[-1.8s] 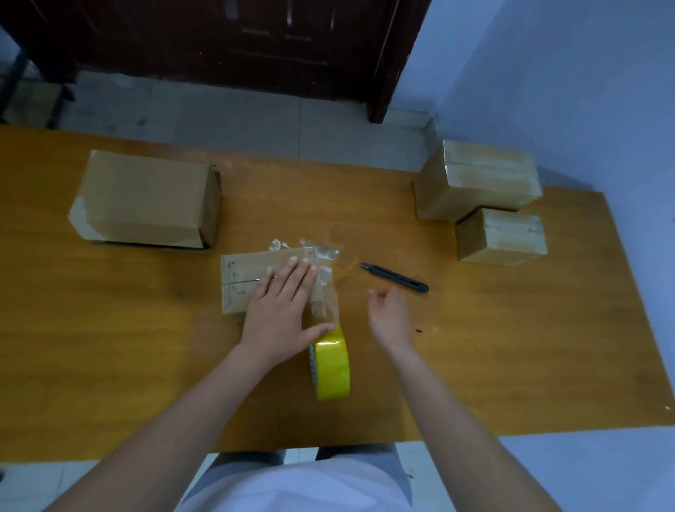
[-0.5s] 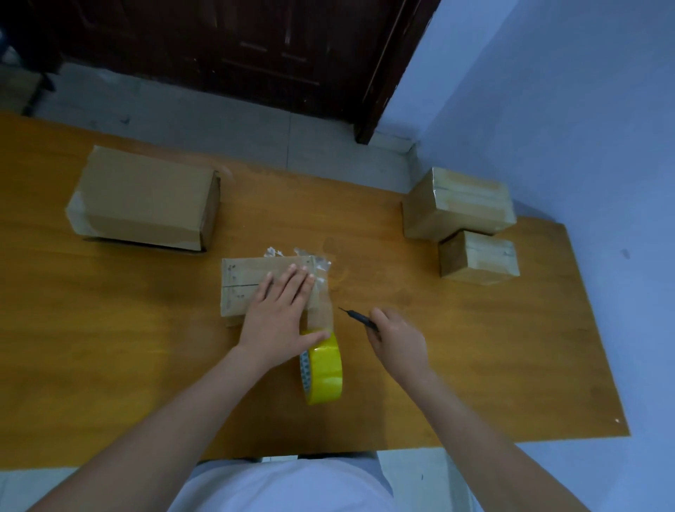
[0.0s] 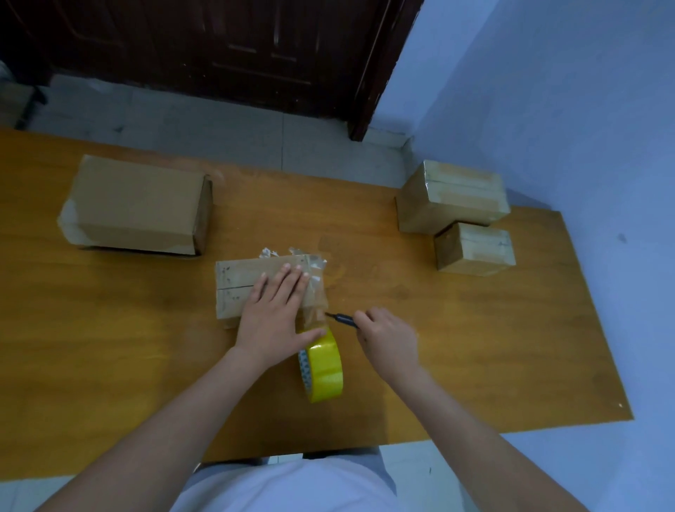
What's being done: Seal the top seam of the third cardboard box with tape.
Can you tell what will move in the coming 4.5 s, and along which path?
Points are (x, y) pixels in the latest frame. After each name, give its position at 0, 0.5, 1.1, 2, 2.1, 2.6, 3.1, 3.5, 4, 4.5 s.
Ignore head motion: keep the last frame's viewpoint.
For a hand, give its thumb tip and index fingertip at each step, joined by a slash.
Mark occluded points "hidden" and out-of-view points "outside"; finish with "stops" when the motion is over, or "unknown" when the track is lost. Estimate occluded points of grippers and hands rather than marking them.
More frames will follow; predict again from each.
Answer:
yellow tape roll: (321, 365) (321, 365) (319, 371) (355, 390) (354, 383) (353, 355) (354, 353) stops
black utility knife: (354, 323) (362, 289) stops
left hand: (325, 325)/(298, 279) (327, 325)/(297, 282) (314, 306)/(303, 274) (310, 297)/(298, 258) (306, 292)/(296, 256) (300, 292)/(296, 260) (299, 290)/(296, 263) (300, 291)/(296, 257) (297, 295)/(297, 264) (297, 290)/(296, 258)
right hand: (365, 335)/(364, 330) (340, 324)/(335, 309) (315, 337)/(311, 335) (339, 341)/(341, 346) (339, 330)/(340, 338) (330, 289)/(328, 292) (329, 298)/(314, 280) (347, 250)/(344, 251) (315, 278)/(306, 269) (309, 264)/(299, 246)

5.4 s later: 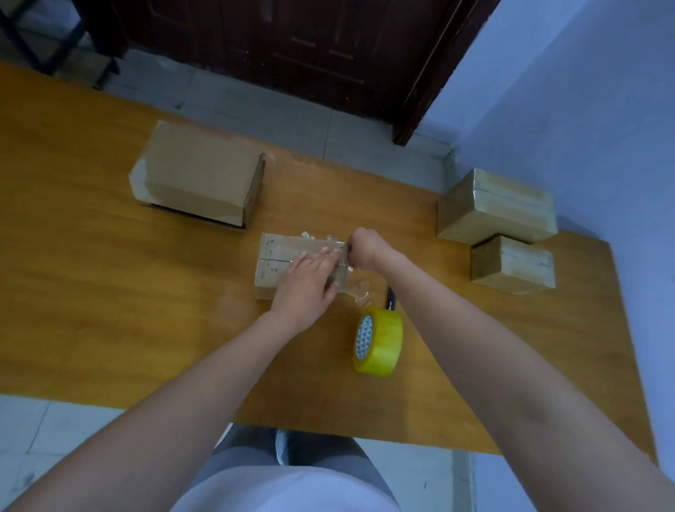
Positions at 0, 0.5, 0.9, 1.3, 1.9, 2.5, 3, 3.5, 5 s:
yellow tape roll: (378, 341) (378, 341) (378, 341) (378, 341) (378, 341) (378, 341) (378, 344) (390, 364) hidden
left hand: (336, 274)/(338, 244) (337, 274)/(338, 247) (337, 276)/(338, 249) (336, 277)/(338, 251) (332, 279)/(336, 251) (351, 278)/(319, 241) (277, 308)/(315, 281) (307, 305)/(306, 240) unknown
right hand: (356, 255)/(352, 260) (357, 280)/(353, 249) (343, 292)/(344, 282) (348, 288)/(357, 289) (340, 268)/(357, 265) (364, 292)/(368, 295) (365, 287)/(366, 295) (378, 295)/(380, 299) outside

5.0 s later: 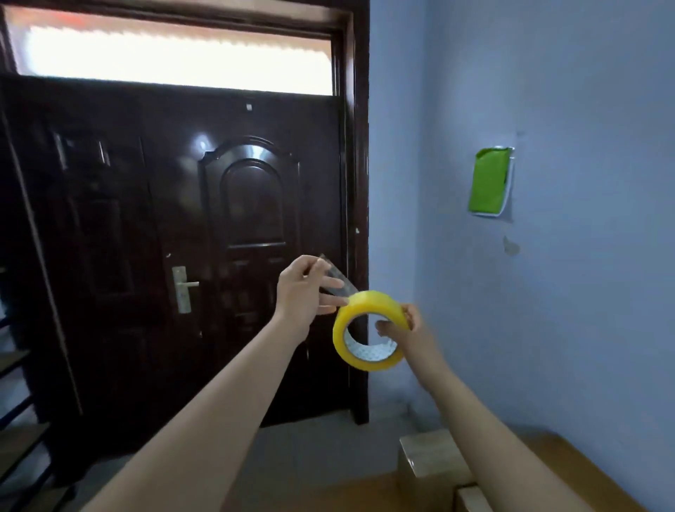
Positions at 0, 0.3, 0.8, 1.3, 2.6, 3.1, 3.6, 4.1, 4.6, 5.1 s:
yellow tape roll: (371, 330) (333, 254) (333, 307) (327, 392) outside outside outside outside outside outside
left hand: (323, 264)/(331, 271) (266, 217)/(277, 216) (242, 259)/(250, 263) (268, 329)/(275, 334) outside outside outside outside outside outside
right hand: (373, 325)/(384, 318) (341, 266)/(346, 255) (340, 306)/(352, 282) (337, 406)/(358, 375) outside outside outside outside outside outside

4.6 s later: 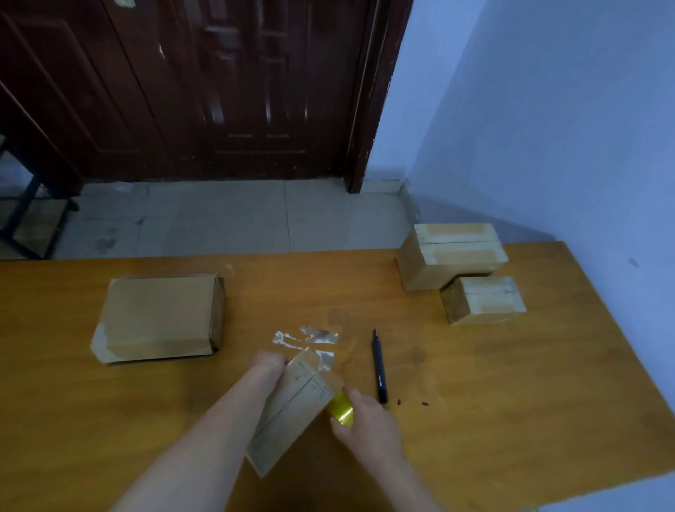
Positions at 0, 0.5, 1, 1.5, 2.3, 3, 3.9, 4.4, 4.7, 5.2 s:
small cardboard box: (289, 414) (283, 424) (278, 383) (282, 379) (279, 375) (279, 375) (279, 375) (279, 375) (279, 375) (285, 390)
yellow tape roll: (345, 413) (345, 415) (358, 437) (360, 443) (369, 440) (369, 440) (369, 440) (374, 445) (374, 446) (398, 486)
black utility knife: (380, 366) (380, 366) (380, 366) (380, 366) (390, 370) stops
left hand: (284, 357)/(288, 363) (328, 366)/(292, 340) (300, 405)/(312, 346) (358, 400)/(313, 341) (360, 410)/(314, 343) (369, 413)/(314, 342) (333, 376)/(305, 355) (321, 378)/(300, 352) (324, 375)/(302, 350) (339, 374)/(323, 354)
right hand: (328, 413)/(339, 381) (330, 418)/(343, 382) (342, 436)/(356, 400) (353, 427)/(350, 396) (394, 377)/(380, 364) (395, 369)/(391, 359) (336, 409)/(325, 411) (342, 407)/(332, 410) (341, 408)/(333, 413) (365, 439)/(363, 452)

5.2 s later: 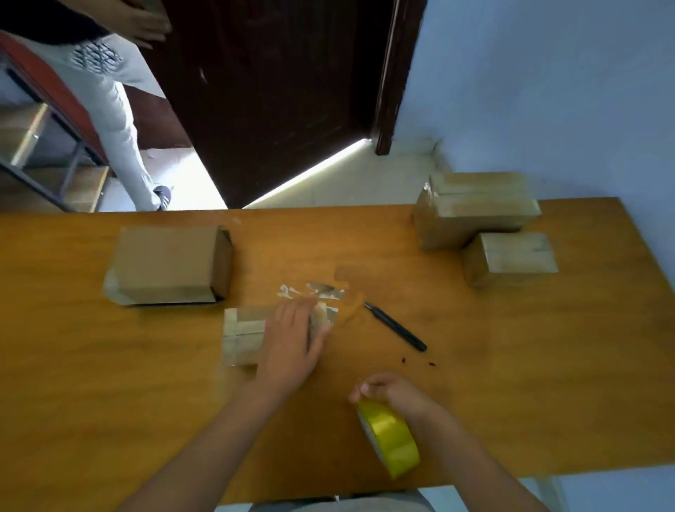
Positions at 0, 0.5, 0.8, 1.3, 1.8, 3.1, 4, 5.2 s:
small cardboard box: (274, 336) (268, 333) (270, 334) (268, 333) (268, 333) (269, 327) (271, 320) (276, 323)
yellow tape roll: (387, 437) (370, 397) (371, 381) (374, 373) (375, 368) stops
left hand: (330, 323)/(318, 304) (324, 313)/(317, 301) (318, 301)/(307, 294) (318, 297)/(311, 291) (318, 296)/(313, 292) (275, 348)/(269, 290) (260, 342)/(274, 283) (262, 349)/(274, 292)
right hand: (361, 391)/(356, 403) (363, 348)/(355, 358) (361, 323)/(356, 328) (361, 323)/(352, 301) (361, 322)/(368, 280) (313, 298)/(309, 289) (322, 314)/(316, 297) (325, 356)/(321, 342)

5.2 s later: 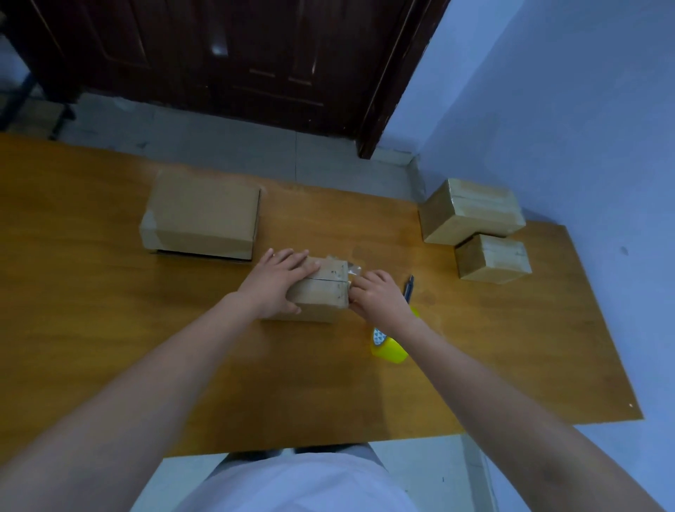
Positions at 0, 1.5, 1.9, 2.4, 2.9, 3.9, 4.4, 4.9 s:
small cardboard box: (306, 288) (317, 273) (320, 279) stops
yellow tape roll: (393, 338) (393, 338) (393, 338) (394, 331) (387, 333) (475, 343) (460, 295) (463, 251)
left hand: (302, 307)/(319, 256) (281, 305)/(276, 269) (277, 308)/(267, 296) (316, 294)/(291, 281) (319, 332)/(298, 320) (453, 273)/(452, 284) (423, 222)/(425, 236) (364, 207)/(373, 215)
right hand: (357, 319)/(356, 306) (350, 314)/(351, 289) (399, 282)/(390, 275) (399, 293)/(394, 301) (395, 292)/(393, 278) (463, 291)/(472, 296) (461, 262)/(482, 218) (472, 246)/(453, 223)

